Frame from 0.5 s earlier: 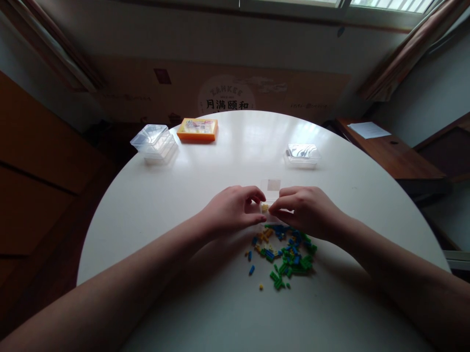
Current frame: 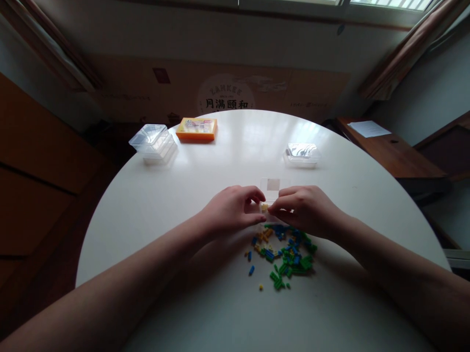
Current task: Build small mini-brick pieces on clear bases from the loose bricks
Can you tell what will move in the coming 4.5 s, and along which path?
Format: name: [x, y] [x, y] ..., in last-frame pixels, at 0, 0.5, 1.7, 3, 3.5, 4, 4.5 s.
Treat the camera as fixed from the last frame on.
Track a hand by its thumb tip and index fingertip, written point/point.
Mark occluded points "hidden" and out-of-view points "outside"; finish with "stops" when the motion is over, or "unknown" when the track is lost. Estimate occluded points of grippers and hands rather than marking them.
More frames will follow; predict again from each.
right hand: [274, 212]/[274, 217] [279, 219]/[280, 224] [274, 216]/[271, 217] [279, 217]/[274, 219] [281, 213]/[274, 215] [299, 224]/[298, 231] [296, 233]/[302, 243]

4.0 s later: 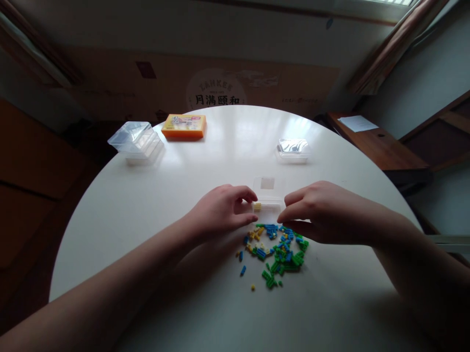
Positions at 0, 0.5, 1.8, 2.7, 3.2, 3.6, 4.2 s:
right hand: [290, 222]/[289, 229] [287, 231]/[294, 241] [279, 212]/[282, 218] [281, 211]/[279, 218] [271, 212]/[276, 215] [275, 208]/[270, 213] [273, 213]/[271, 219]

